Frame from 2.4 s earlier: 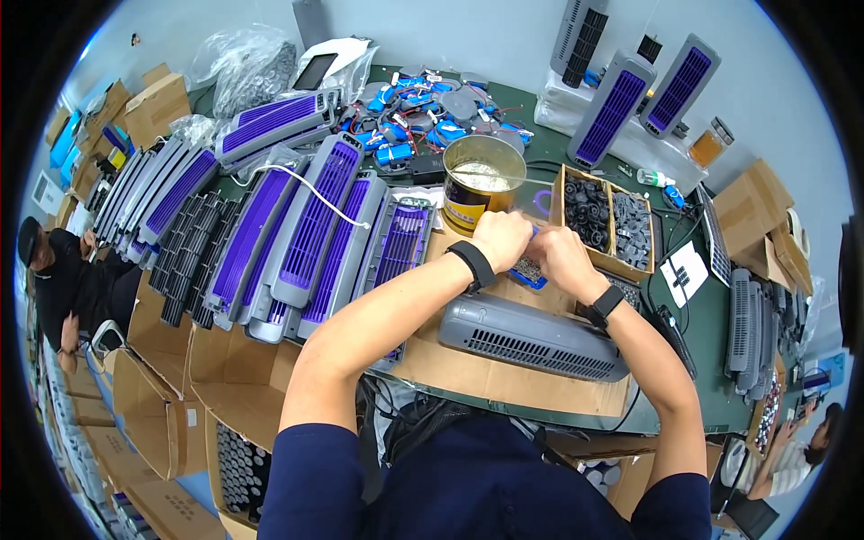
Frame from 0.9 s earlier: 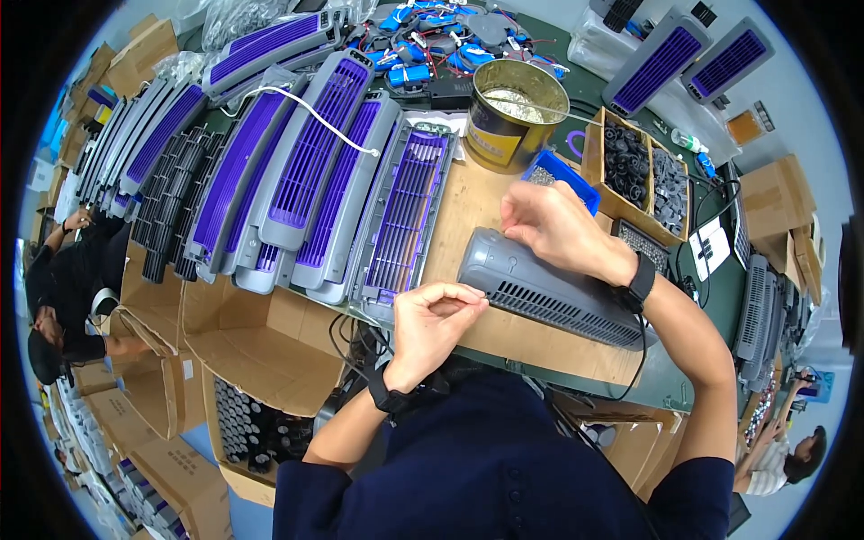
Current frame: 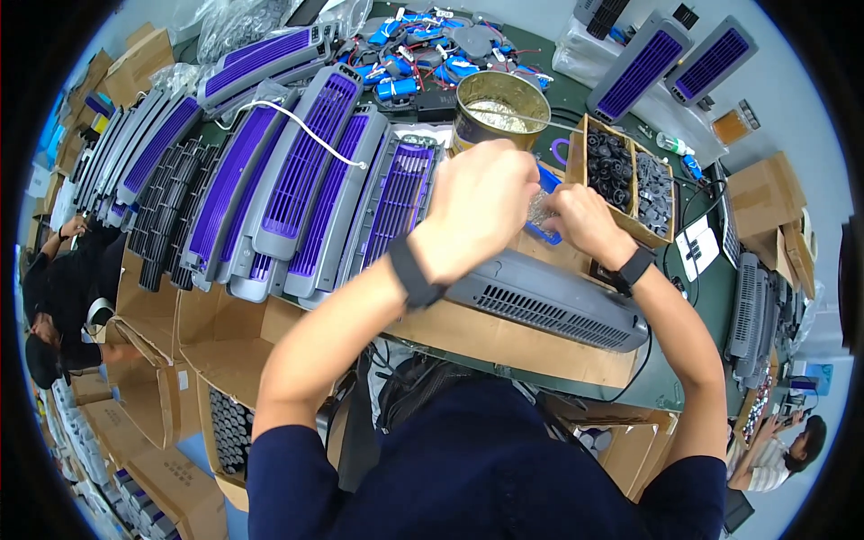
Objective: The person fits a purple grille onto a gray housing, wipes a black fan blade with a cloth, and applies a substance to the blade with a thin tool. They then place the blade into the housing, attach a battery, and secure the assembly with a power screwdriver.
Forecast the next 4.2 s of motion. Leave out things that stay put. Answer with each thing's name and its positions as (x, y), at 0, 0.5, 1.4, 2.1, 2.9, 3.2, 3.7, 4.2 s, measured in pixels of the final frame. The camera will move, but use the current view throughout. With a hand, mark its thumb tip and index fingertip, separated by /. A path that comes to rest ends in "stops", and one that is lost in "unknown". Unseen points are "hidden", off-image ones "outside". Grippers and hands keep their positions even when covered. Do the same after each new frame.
left hand: (528, 191)/(522, 184) (529, 200)/(525, 196) (542, 327)/(547, 324) (551, 333)/(544, 333) (537, 198)/(525, 195) (522, 209)/(522, 196) (523, 207)/(522, 201) (628, 268)/(624, 266)
right hand: (552, 221)/(553, 212) (560, 214)/(559, 211) (576, 273)/(574, 259) (578, 273)/(569, 253) (560, 220)/(562, 214) (552, 212)/(554, 213) (627, 251)/(626, 246) (616, 351)/(628, 350)

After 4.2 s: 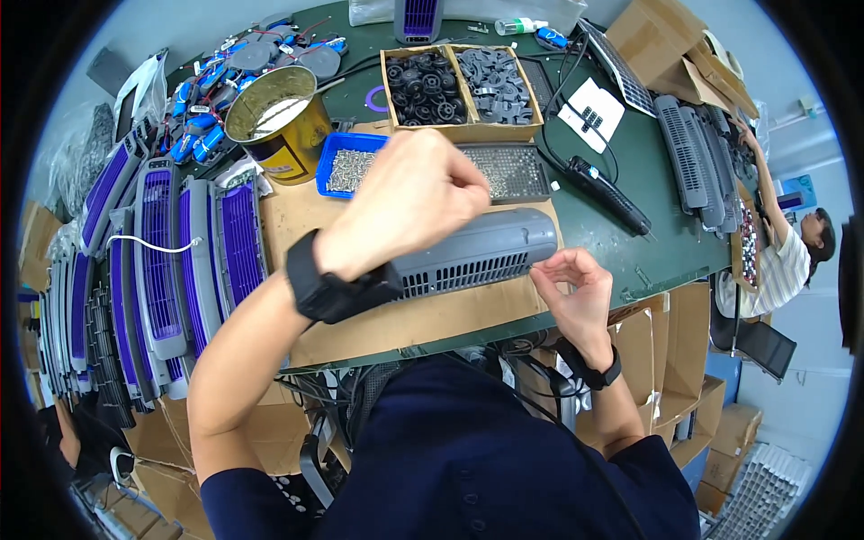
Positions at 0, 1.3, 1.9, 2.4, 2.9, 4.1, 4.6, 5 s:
assembled gray tower fan with purple grille: (445, 261) (445, 261) (415, 261) (416, 266) (420, 270) (463, 264) (457, 263) (426, 276)
black corded power screwdriver: (610, 196) (610, 196) (668, 207) (624, 240) (615, 262) (563, 284) (546, 302) (460, 338)
left hand: (471, 189)/(473, 187) (510, 219)/(506, 214) (483, 274)/(472, 201) (472, 251)/(505, 203) (480, 251)/(508, 207) (425, 281)/(441, 234) (429, 281)/(446, 237) (373, 329)/(377, 260)
right hand: (535, 273)/(547, 266) (543, 255)/(558, 242) (711, 201)/(664, 153) (702, 285)/(619, 189) (671, 308)/(600, 233) (675, 335)/(558, 243) (576, 341)/(517, 290) (598, 420)/(472, 299)

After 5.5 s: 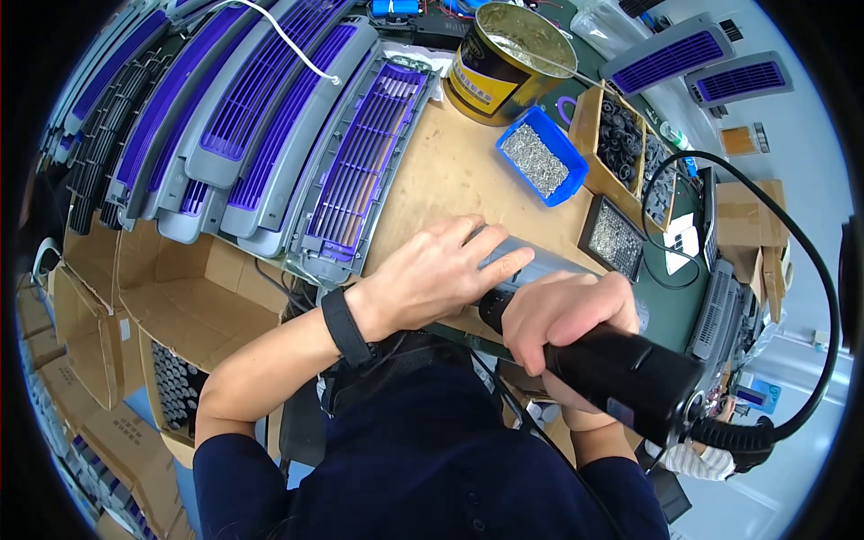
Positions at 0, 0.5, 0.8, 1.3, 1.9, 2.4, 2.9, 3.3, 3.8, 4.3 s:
assembled gray tower fan with purple grille: (527, 273) (538, 281) (535, 282) (533, 291) (525, 284) (522, 282) (514, 277) (507, 288) (506, 293) (524, 300)
black corded power screwdriver: (594, 362) (689, 343) (714, 305) (689, 313) (710, 261) (664, 264) (700, 239) (633, 158) (621, 161) (575, 196)
left hand: (471, 298)/(530, 252) (458, 285)/(514, 245) (487, 304)/(556, 250) (491, 317)/(543, 259) (446, 301)/(503, 227) (450, 294)/(501, 234) (450, 304)/(469, 183) (469, 316)/(473, 204) (470, 316)/(478, 214) (450, 320)/(456, 251)
right hand: (580, 374)/(567, 321) (752, 406)/(727, 314) (766, 351)/(739, 273) (740, 358)/(692, 291) (775, 310)/(720, 225) (724, 322)/(637, 240) (777, 299)/(691, 194) (727, 200)/(576, 129) (683, 190)/(559, 146) (616, 204)/(500, 172)

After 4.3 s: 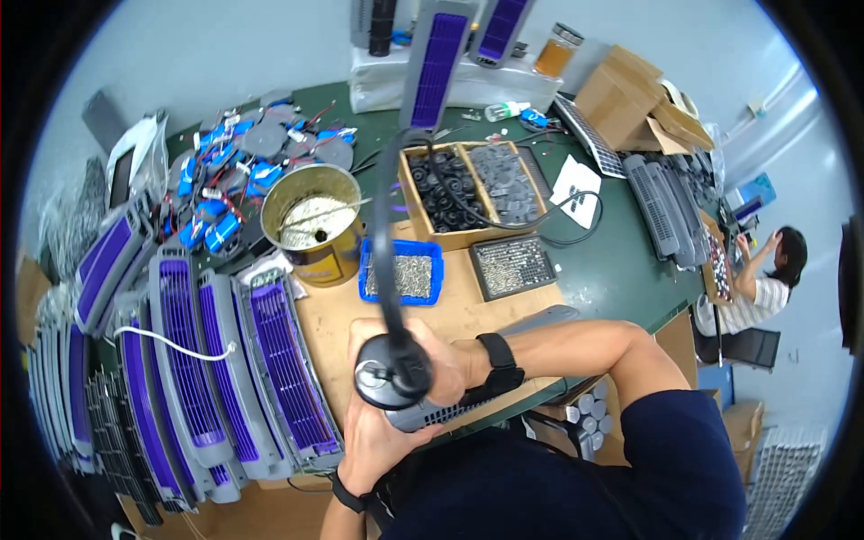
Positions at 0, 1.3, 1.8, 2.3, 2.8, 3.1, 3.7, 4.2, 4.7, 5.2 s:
assembled gray tower fan with purple grille: (473, 378) (507, 353) (578, 359) (668, 394) (626, 468) (591, 469) (537, 490) hidden hidden hidden
black corded power screwdriver: (394, 370) (600, 261) stops
gray housing half shell: hidden hidden hidden hidden hidden hidden hidden hidden (677, 218) (574, 312)
left hand: (433, 431)/(398, 386) (423, 374)/(403, 341) (504, 342)/(492, 336) (498, 330)/(507, 289) (486, 284)/(484, 280) (479, 305)/(474, 296) (456, 343)/(454, 338) (457, 353)/(457, 351) (256, 441)/(251, 440) (124, 458)/(109, 454)
right hand: (414, 367)/(355, 366) (593, 324)/(578, 285) (650, 335)/(640, 321) (720, 412)/(715, 403) (639, 463)/(652, 467) (596, 471)/(612, 476) (555, 466)/(553, 468) (680, 246)/(691, 236) (690, 226)/(691, 229) (587, 306)/(573, 300)

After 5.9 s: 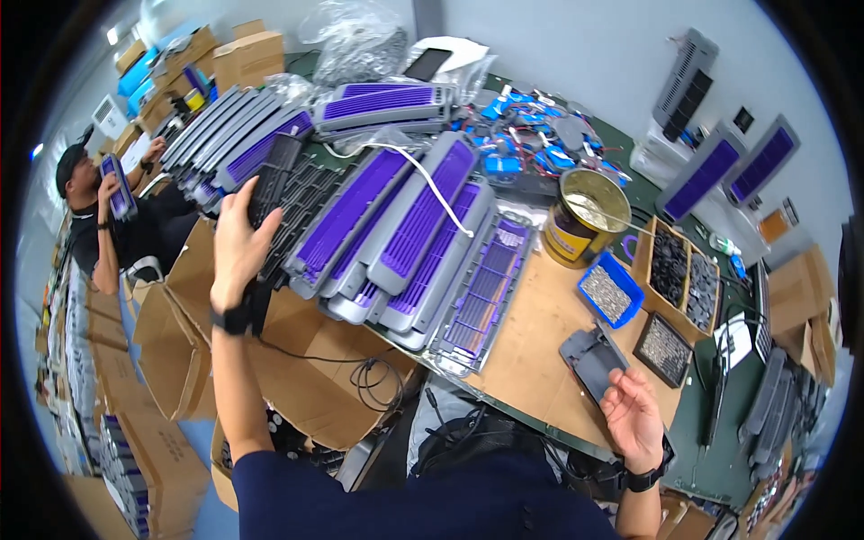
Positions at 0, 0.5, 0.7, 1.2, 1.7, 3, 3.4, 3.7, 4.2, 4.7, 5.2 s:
gray housing half shell: (607, 378) (630, 398) stops
black cylindrical fan blade: (271, 182) (553, 343) (576, 360) (566, 383) (565, 381) (579, 372) (576, 370) (574, 367) (575, 367) (578, 389) (574, 378)
gray panel with purple grille: (486, 290) (486, 290) (486, 290) (486, 290) (486, 290) (512, 329) (502, 336) stops
white wiping cloth: (522, 213) (522, 213) (522, 213) (522, 213) (522, 213) (522, 213) (521, 222) (523, 194) (518, 289) (537, 328) (530, 314)
left hand: (273, 212)/(254, 178) (574, 368)/(563, 317) (582, 342)/(572, 318) (584, 334)/(572, 307) (572, 332)/(565, 304) (526, 318)/(507, 315) (507, 199)/(506, 200) (505, 169)/(508, 168) (553, 262)/(549, 254) (558, 296)/(561, 284) (551, 277)/(553, 269)
right hand: (627, 377)/(631, 374) (541, 419)/(566, 366) (563, 413)/(572, 380) (574, 430)/(548, 409) (561, 434)/(559, 398) (568, 419)/(582, 381) (565, 422)/(583, 383) (567, 422)/(584, 381) (578, 425)/(595, 375) (602, 430)/(571, 409) (581, 430)/(584, 385)

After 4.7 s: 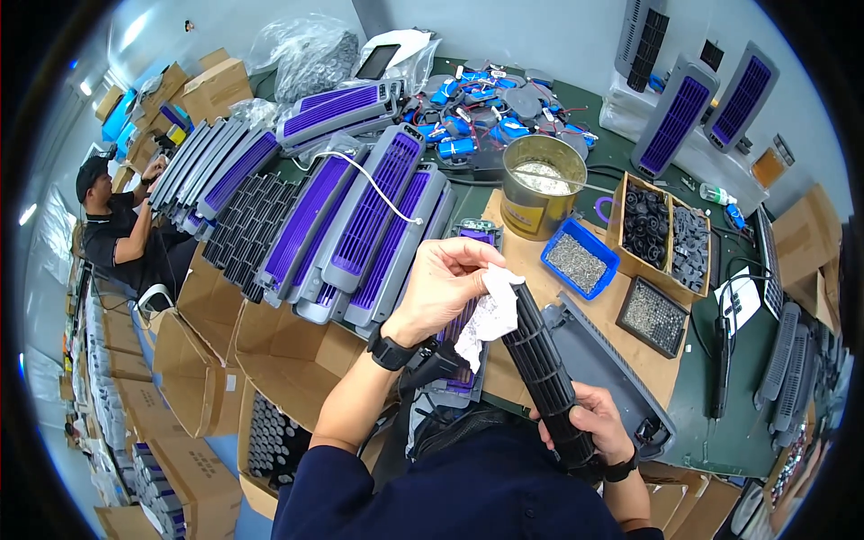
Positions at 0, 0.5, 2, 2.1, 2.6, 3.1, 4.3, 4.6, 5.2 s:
black cylindrical fan blade: (543, 371) (539, 359) (567, 329) (564, 303) (473, 273) (458, 306) (495, 298) (495, 301) (493, 305)
white wiping cloth: (491, 310) (486, 297) (251, 242) (285, 237) (447, 191) stops
thin metal applicator rod: (563, 181) (563, 181) (563, 181) (563, 181) (563, 181) (555, 168) (603, 212) (615, 211) (612, 211)
left hand: (499, 276)/(502, 262) (492, 257)/(492, 248) (208, 239)/(207, 224) (238, 231)/(234, 216) (452, 198)/(483, 210) (456, 263)/(472, 253) (511, 294)/(500, 240) (513, 298)/(500, 240) unknown
right hand: (569, 416)/(539, 392) (549, 415)/(554, 366) (580, 376)/(575, 344) (585, 359)/(574, 329) (503, 319)/(492, 272) (585, 170)/(583, 164) (672, 203)/(651, 222) (678, 210)/(659, 229) (673, 227)/(656, 239)

